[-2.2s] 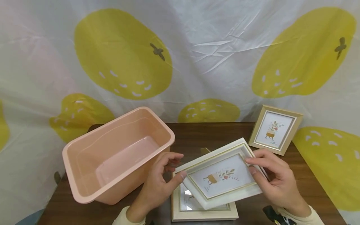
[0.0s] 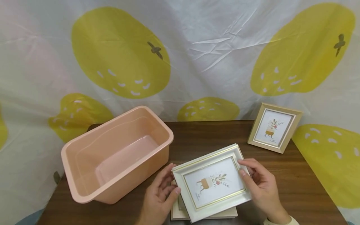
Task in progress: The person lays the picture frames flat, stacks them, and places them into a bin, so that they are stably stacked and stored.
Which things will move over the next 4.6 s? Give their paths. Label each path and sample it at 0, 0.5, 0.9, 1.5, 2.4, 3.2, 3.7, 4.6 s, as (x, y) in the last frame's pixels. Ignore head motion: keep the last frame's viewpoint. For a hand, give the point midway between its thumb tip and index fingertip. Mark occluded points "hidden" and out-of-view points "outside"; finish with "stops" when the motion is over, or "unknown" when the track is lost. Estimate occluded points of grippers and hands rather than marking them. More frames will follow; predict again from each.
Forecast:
white picture frame with gold trim: (212, 183) (210, 183) (210, 187) (205, 191) stops
right hand: (238, 164) (235, 166) (233, 170) (227, 177) (223, 178) (233, 162) (246, 147) (261, 115)

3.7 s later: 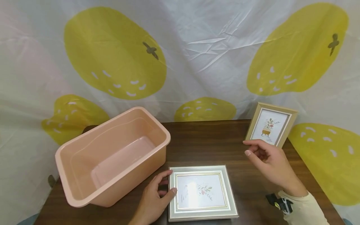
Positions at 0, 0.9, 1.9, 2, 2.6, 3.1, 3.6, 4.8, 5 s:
light wood picture frame: (270, 127) (270, 127) (269, 127) (269, 127) (264, 129) (261, 130) (257, 128) (244, 141) (240, 146)
right hand: (243, 146) (258, 114) (270, 112) (270, 113) (269, 116) (268, 115) (269, 116) (267, 131) (265, 134)

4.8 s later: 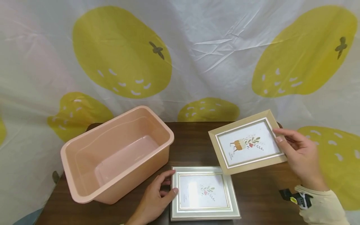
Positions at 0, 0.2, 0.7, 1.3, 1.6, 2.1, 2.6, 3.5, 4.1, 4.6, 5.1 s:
light wood picture frame: (247, 142) (244, 147) (235, 160) (222, 178) (215, 186) (215, 187) (219, 192) (221, 181) (214, 180) (208, 188) (206, 190)
left hand: (180, 176) (180, 176) (179, 173) (183, 159) (196, 159) (201, 165) (203, 167) (193, 163) (186, 171) (180, 173) (178, 173)
right hand: (272, 133) (269, 137) (263, 148) (251, 159) (241, 166) (242, 168) (248, 171) (251, 165) (241, 164) (234, 175) (231, 180)

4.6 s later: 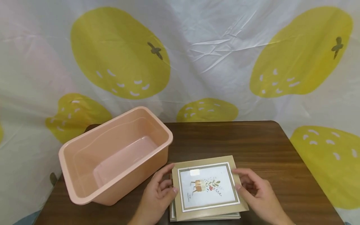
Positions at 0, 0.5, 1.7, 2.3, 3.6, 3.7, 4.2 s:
white picture frame with gold trim: (222, 216) hidden hidden hidden (208, 220) (207, 221) (211, 218)
right hand: (233, 175) (229, 179) (226, 179) (226, 176) (229, 176) (228, 176) (233, 174)

